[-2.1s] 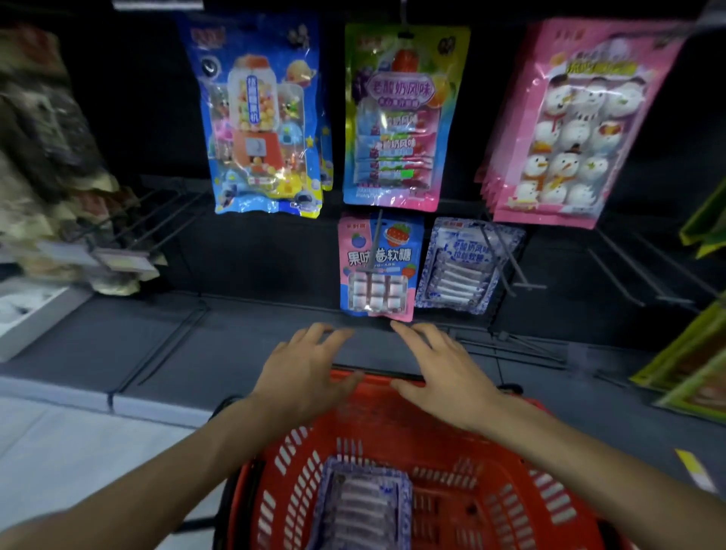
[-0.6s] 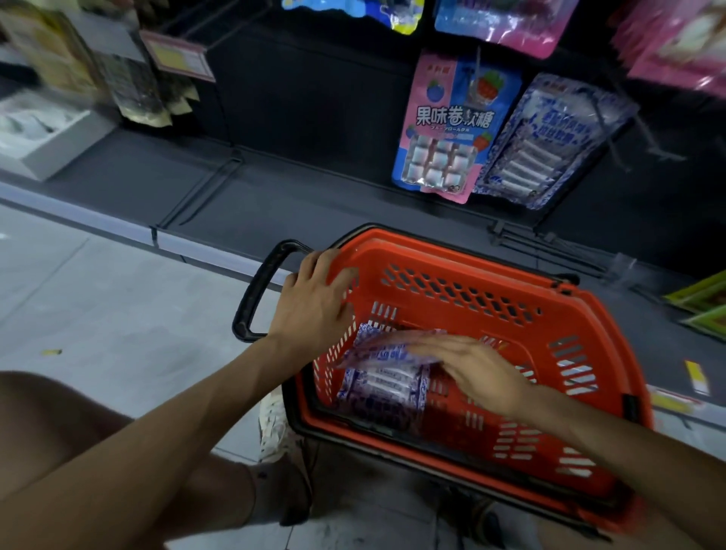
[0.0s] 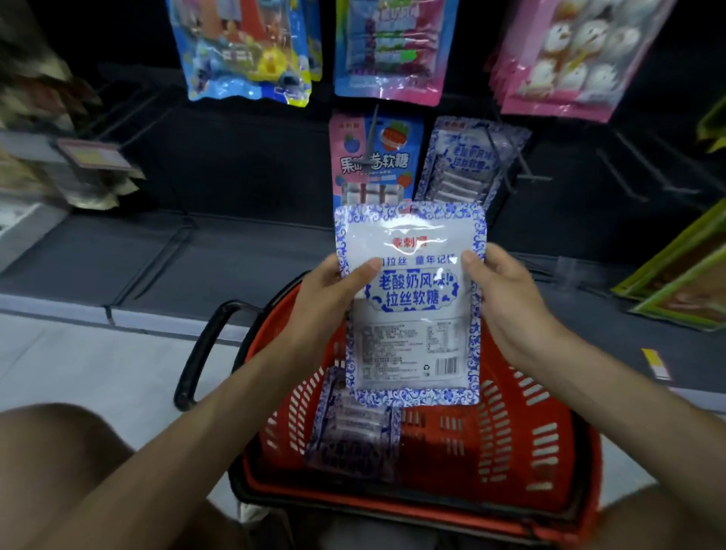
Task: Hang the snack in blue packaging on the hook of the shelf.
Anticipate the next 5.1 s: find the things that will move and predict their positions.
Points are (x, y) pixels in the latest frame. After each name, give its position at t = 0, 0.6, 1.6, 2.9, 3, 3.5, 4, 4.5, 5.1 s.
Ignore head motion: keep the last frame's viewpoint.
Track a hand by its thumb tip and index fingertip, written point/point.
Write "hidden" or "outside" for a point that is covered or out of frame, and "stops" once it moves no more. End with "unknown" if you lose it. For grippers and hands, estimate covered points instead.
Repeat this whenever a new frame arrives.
blue and white candy bag: (412, 304) (465, 315) (511, 277) (520, 283) (525, 280) (501, 235) (482, 198) (477, 184) (471, 171)
left hand: (376, 263)/(384, 259) (473, 292)/(477, 291) (474, 272)/(459, 275) (480, 275)/(458, 224) (479, 268)/(458, 218) (470, 215)/(434, 187) (455, 196)/(428, 166) (449, 200)/(421, 169) (457, 185)/(422, 155)
right hand: (466, 255)/(450, 250) (467, 270)/(455, 263) (536, 215)/(527, 226) (518, 276)/(574, 233) (514, 296)/(557, 235) (497, 255)/(517, 207) (491, 213)/(508, 180) (490, 203)/(514, 194) (469, 184)/(504, 171)

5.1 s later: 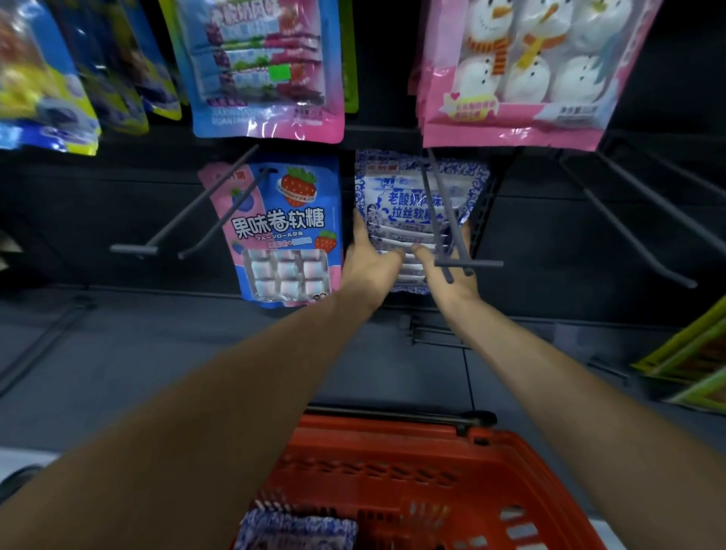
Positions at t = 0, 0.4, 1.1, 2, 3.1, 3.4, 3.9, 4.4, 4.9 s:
blue and white candy bag: (297, 533) (297, 533) (297, 533) (297, 533) (297, 533) outside (324, 537) outside (373, 502)
left hand: (401, 245)/(352, 207) (399, 258)/(362, 216) (386, 265)/(355, 230) (178, 528)/(211, 419) outside/(131, 507) outside/(130, 507) outside/(130, 510) outside/(126, 515) outside/(140, 431)
right hand: (416, 244)/(465, 221) (431, 254)/(475, 217) (443, 259)/(472, 234) outside/(331, 437) outside outside outside outside outside/(320, 516)

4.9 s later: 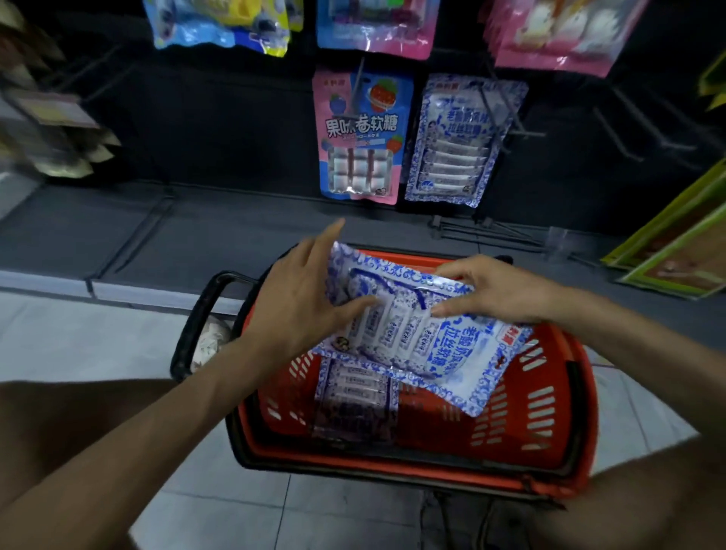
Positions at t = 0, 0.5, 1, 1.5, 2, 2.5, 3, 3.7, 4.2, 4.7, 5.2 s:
blue and white candy bag: (414, 328) (419, 319) (422, 293) (443, 287) (457, 274) (469, 242) (461, 244) (460, 248) (467, 223) (463, 187) (460, 162)
left hand: (379, 298)/(339, 220) (414, 320)/(400, 293) (409, 303)/(402, 297) (442, 290)/(441, 295) (471, 173)/(440, 196) (481, 164)/(447, 186) (471, 157)/(434, 183) (469, 264)/(460, 256) (490, 220)/(463, 237) (479, 179)/(429, 169) (472, 172)/(436, 147)
right hand: (428, 316)/(418, 283) (435, 318)/(442, 291) (489, 280)/(490, 263) (501, 253)/(487, 244) (516, 242)/(505, 232) (537, 184)/(530, 192) (527, 184)/(528, 194) (517, 187)/(517, 199) (503, 234)/(562, 199) (506, 207)/(527, 182) (493, 182)/(515, 159)

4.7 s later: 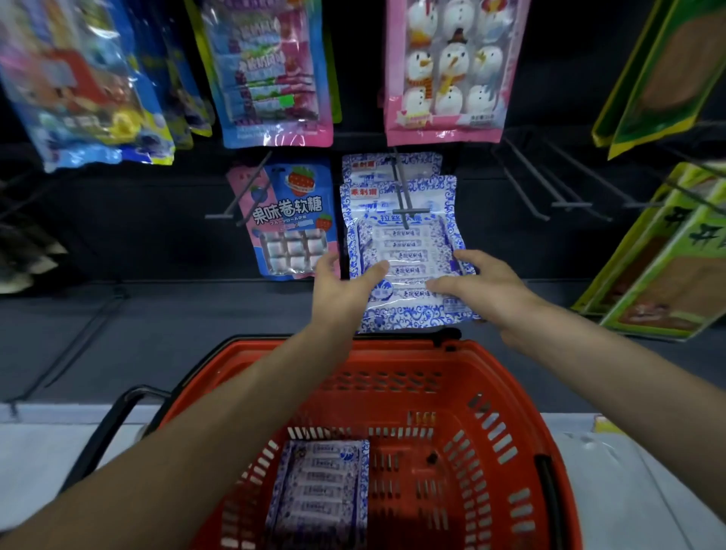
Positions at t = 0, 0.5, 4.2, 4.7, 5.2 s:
blue and white candy bag: (405, 254) (397, 227) (393, 215) stops
left hand: (388, 257)/(345, 249) (387, 248)/(353, 225) (387, 238)/(346, 234) (373, 273)/(357, 246) (208, 437)/(217, 389)
right hand: (425, 282)/(450, 250) (414, 254)/(438, 226) (411, 225)/(452, 206) (388, 278)/(421, 241) (337, 450)/(334, 402)

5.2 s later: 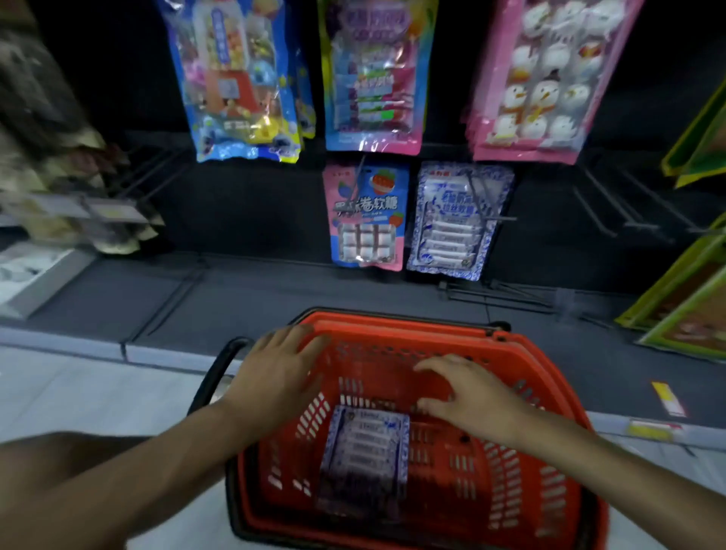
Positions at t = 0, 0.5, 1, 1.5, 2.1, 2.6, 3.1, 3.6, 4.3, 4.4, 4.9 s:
blue and white candy bag: (365, 460) (358, 458) (377, 460) (437, 475) stops
blue and white candy bag: hidden hidden (333, 446) (357, 449) (384, 435) (338, 395) (394, 362) (426, 372) (477, 335) (479, 329) (482, 310)
left hand: (319, 378)/(320, 344) (294, 404)/(299, 359) (295, 400)/(292, 379) (299, 399)/(294, 381) (302, 398)/(295, 380) (295, 345)/(299, 358) (336, 275)/(345, 300) (405, 282)/(406, 305) (478, 239)/(424, 248) (484, 234)/(415, 243) (478, 224)/(418, 234)
right hand: (417, 402)/(412, 367) (396, 479)/(388, 433) (382, 475)/(347, 467) (353, 469)/(327, 464) (395, 449)/(376, 445) (356, 404)/(360, 382) (403, 351)/(400, 342) (456, 320)/(443, 320) (507, 272)/(497, 278) (509, 267)/(500, 271) (511, 255)/(507, 255)

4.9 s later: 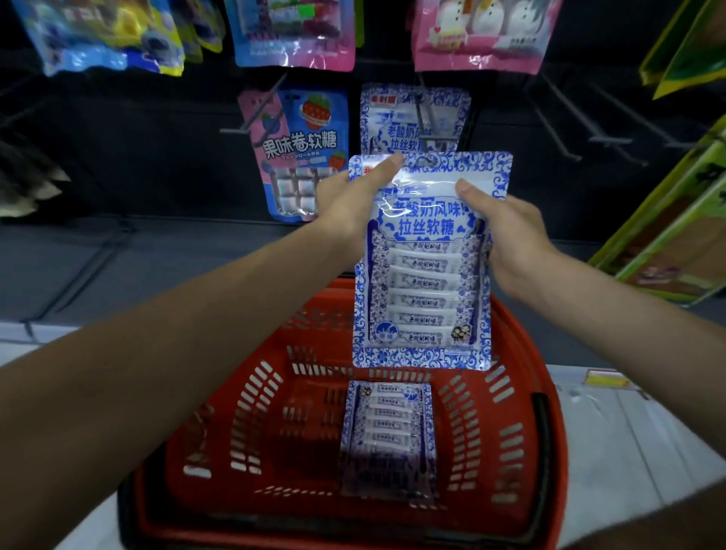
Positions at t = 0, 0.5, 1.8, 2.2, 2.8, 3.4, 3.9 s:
blue and white candy bag: (425, 261) (425, 264) (421, 222) (416, 190) (414, 170) (411, 159) (413, 162)
left hand: (411, 151)/(350, 174) (415, 163)/(359, 181) (405, 222)/(365, 189) (401, 182)/(362, 156) (398, 188)/(368, 154) (399, 166)/(352, 141) (397, 173)/(361, 150)
right hand: (454, 190)/(452, 193) (451, 187)/(451, 202) (433, 243)/(464, 184) (424, 205)/(458, 156) (423, 195)/(452, 146) (417, 164)/(467, 138) (424, 160)/(458, 141)

